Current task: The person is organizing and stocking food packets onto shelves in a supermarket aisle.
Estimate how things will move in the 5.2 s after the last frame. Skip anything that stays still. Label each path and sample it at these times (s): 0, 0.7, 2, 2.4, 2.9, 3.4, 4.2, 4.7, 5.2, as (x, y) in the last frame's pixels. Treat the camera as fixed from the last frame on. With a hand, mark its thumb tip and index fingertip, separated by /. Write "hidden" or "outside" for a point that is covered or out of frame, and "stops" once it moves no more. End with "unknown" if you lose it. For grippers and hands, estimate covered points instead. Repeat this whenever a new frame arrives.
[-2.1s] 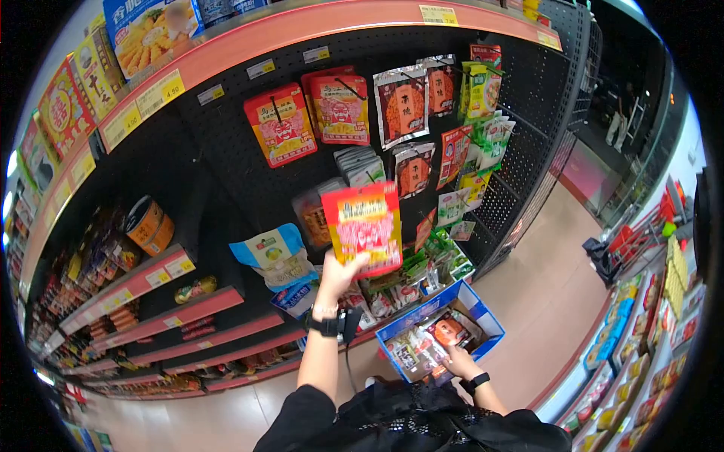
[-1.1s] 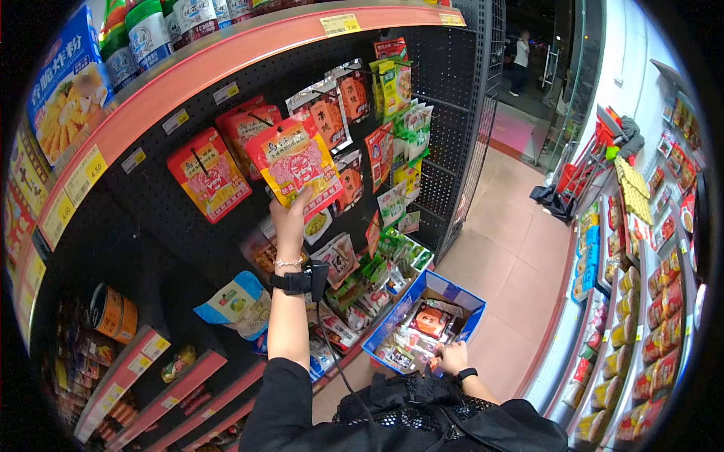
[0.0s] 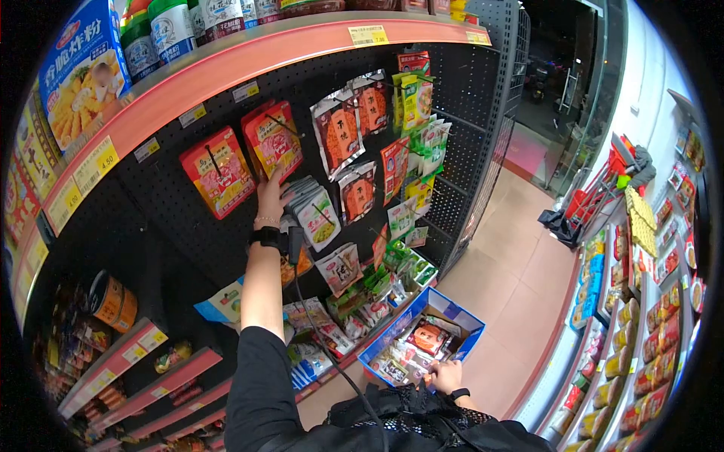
white brown-sugar packet: (398, 365) (398, 365) (398, 365) (398, 365) (398, 365) (398, 365) (408, 358) (431, 325) (367, 360)
left hand: (281, 162)/(276, 164) (379, 321)/(380, 322) (416, 392)/(407, 381) (419, 394)/(397, 380) (416, 400)/(404, 383) (415, 400)/(405, 382) (417, 402)/(410, 384) (439, 353)/(424, 339) (389, 376)/(379, 371)
right hand: (433, 371)/(433, 370) (434, 373)/(433, 370) (449, 341)/(451, 339) (453, 340)/(453, 339) (423, 317)/(422, 320) (403, 363)/(410, 366) (432, 357)/(430, 354) (471, 315)/(472, 318) (443, 324)/(439, 326)

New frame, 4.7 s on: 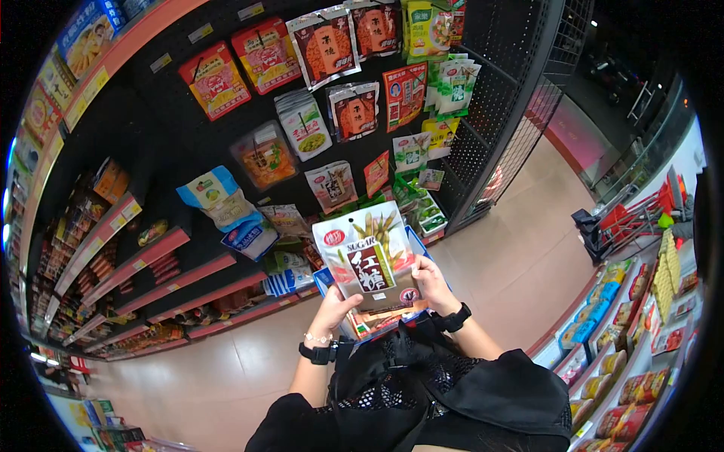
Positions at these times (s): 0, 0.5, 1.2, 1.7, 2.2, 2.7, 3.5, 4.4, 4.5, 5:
white brown-sugar packet: (368, 260) (301, 274) (314, 318) (320, 323) (317, 308) (319, 277) (342, 291) (341, 317) (343, 320) (348, 330)
white brown-sugar packet: hidden (368, 300) (368, 300) (362, 301) (361, 291) (371, 268) (341, 296) (331, 327) (332, 330) (337, 338)
left hand: (362, 293)/(358, 273) (313, 298)/(308, 288) (325, 333)/(321, 325) (331, 340)/(329, 336) (324, 325)/(321, 320) (329, 294)/(330, 286) (348, 325)/(344, 302) (341, 343)/(329, 326) (340, 345)/(328, 326) (340, 344)/(335, 324)
right hand: (412, 267)/(414, 271) (390, 267)/(386, 268) (378, 293)/(383, 298) (374, 304)/(379, 304) (374, 292)/(373, 292) (414, 263)/(400, 253) (381, 278)/(381, 276) (362, 294)/(352, 279) (363, 296)/(359, 289) (368, 313)/(369, 306)

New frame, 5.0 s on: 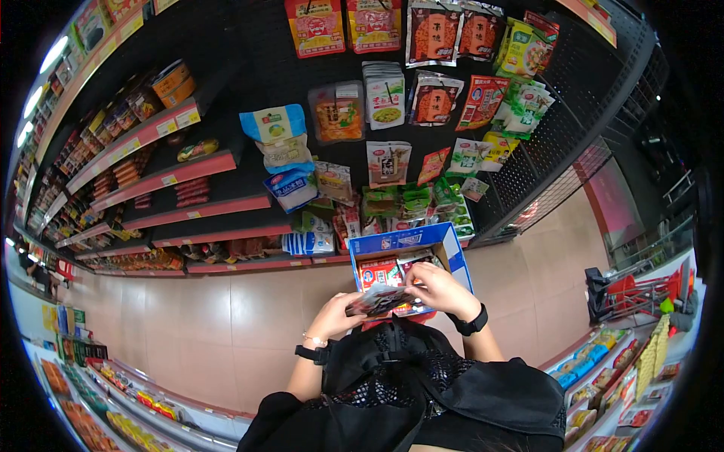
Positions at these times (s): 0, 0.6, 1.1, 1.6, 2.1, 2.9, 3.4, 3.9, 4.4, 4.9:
white brown-sugar packet: (380, 301) (384, 315) (382, 334) (418, 337) (453, 352) (470, 349) (468, 350) (467, 348) (466, 351) (459, 354)
white brown-sugar packet: (381, 302) (383, 317) (382, 335) (417, 337) (451, 352) (468, 350) (466, 350) (465, 349) (463, 351) (456, 354)
left hand: (363, 314)/(364, 293) (382, 324)/(380, 296) (378, 341)/(379, 337) (415, 344)/(413, 340) (447, 352)/(444, 349) (468, 348)/(465, 343) (460, 348)/(458, 343) (453, 348)/(449, 345) (456, 353)/(453, 350) (450, 356)/(446, 352)
right hand: (409, 287)/(413, 281) (408, 315)/(413, 308) (392, 343)/(395, 336) (432, 342)/(429, 335) (463, 347)/(462, 340) (479, 340)/(481, 336) (478, 339)/(478, 328) (476, 338)/(473, 335) (475, 343)/(471, 339) (468, 347)/(464, 343)

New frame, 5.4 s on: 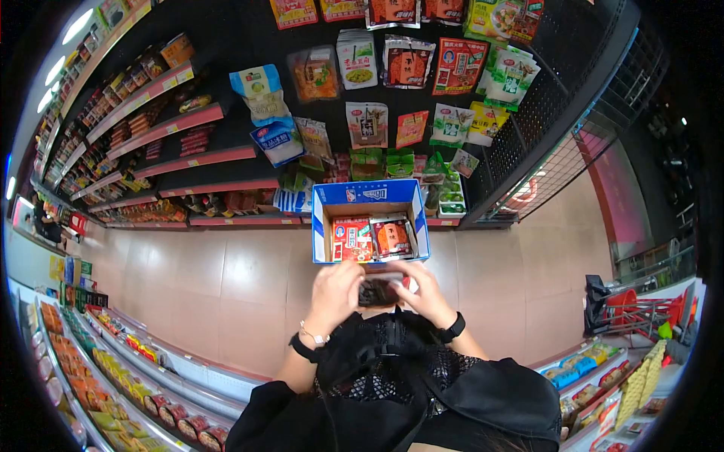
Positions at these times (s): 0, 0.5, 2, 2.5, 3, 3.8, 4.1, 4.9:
white brown-sugar packet: (380, 288) (339, 239) (282, 238) (295, 241) (339, 204) (359, 128) (367, 141) (369, 144)
white brown-sugar packet: (380, 290) (340, 241) (283, 240) (296, 243) (339, 206) (360, 130) (367, 143) (369, 146)
left hand: (359, 276)/(358, 275) (316, 236)/(314, 235) (248, 233)/(249, 227) (265, 221)/(269, 214) (324, 181)/(324, 168) (345, 113)/(346, 112) (359, 121)/(356, 124) (363, 126)/(356, 130)
right hand: (396, 282)/(392, 262) (414, 269)/(409, 267) (275, 239)/(276, 214) (285, 237)/(286, 221) (343, 190)/(340, 182) (412, 241)/(434, 218) (423, 236)/(432, 226) (425, 236)/(432, 225)

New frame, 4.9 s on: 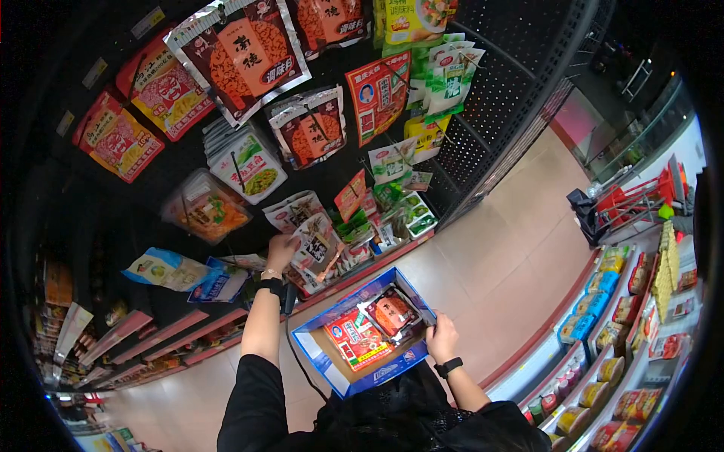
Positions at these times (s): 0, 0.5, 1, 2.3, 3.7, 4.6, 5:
white brown-sugar packet: (316, 246) (303, 220) stops
white brown-sugar packet: (317, 247) (304, 221) stops
dark red silver-edged seasoning packet: (391, 313) (391, 313) (391, 313) (382, 316) (309, 368) (309, 371) (314, 383)
dark red silver-edged seasoning packet: hidden hidden hidden hidden (383, 308) (378, 310) (387, 338)
left hand: (299, 234)/(293, 240) (285, 210)/(282, 212) (297, 284)/(290, 272) (328, 376)/(315, 359) (315, 374)/(308, 364) (314, 377)/(309, 367) (315, 388)/(313, 378)
right hand: (434, 323)/(435, 309) (434, 323)/(435, 309) (432, 325)/(435, 308) (388, 313)/(388, 316) (386, 305)/(382, 307) (383, 314)/(382, 310) (404, 336)/(402, 332)

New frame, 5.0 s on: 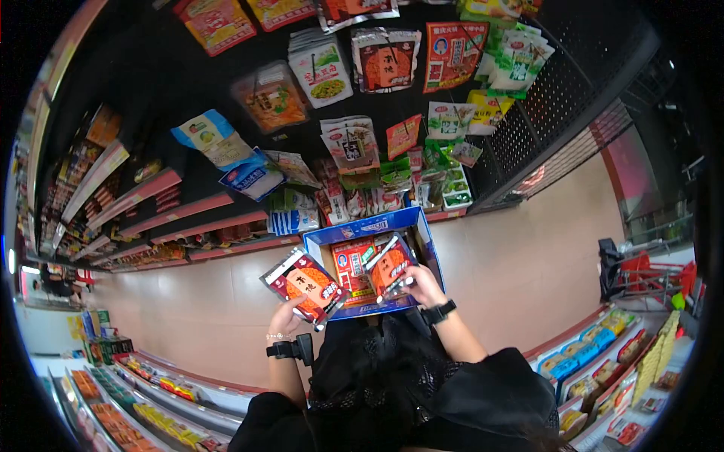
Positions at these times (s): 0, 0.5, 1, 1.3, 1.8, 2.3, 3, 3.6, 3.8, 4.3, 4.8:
dark red silver-edged seasoning packet: (304, 287) (297, 298) (290, 346) (283, 355) (289, 362) (297, 361) (314, 400) (332, 403) (366, 403) (509, 375) (555, 349)
dark red silver-edged seasoning packet: (389, 267) (332, 304) (297, 349) (286, 357) (292, 365) (300, 363) (315, 402) (333, 405) (367, 404) (508, 377) (555, 350)
left hand: (304, 292)/(306, 285) (300, 308)/(309, 292) (297, 373)/(295, 349) (283, 374)/(282, 349) (289, 380)/(288, 356) (297, 381)/(297, 361) (308, 395)/(322, 386) (326, 399)/(331, 383) (359, 410)/(365, 392) (508, 366)/(512, 361) (557, 337)/(559, 333)
right hand: (405, 271)/(405, 267) (379, 325)/(363, 300) (336, 373)/(337, 366) (328, 380)/(346, 361) (328, 393)/(339, 371) (337, 392)/(348, 371) (340, 407)/(335, 403) (351, 412)/(351, 413) (385, 404)/(385, 404) (520, 372)/(525, 367) (568, 346)/(571, 341)

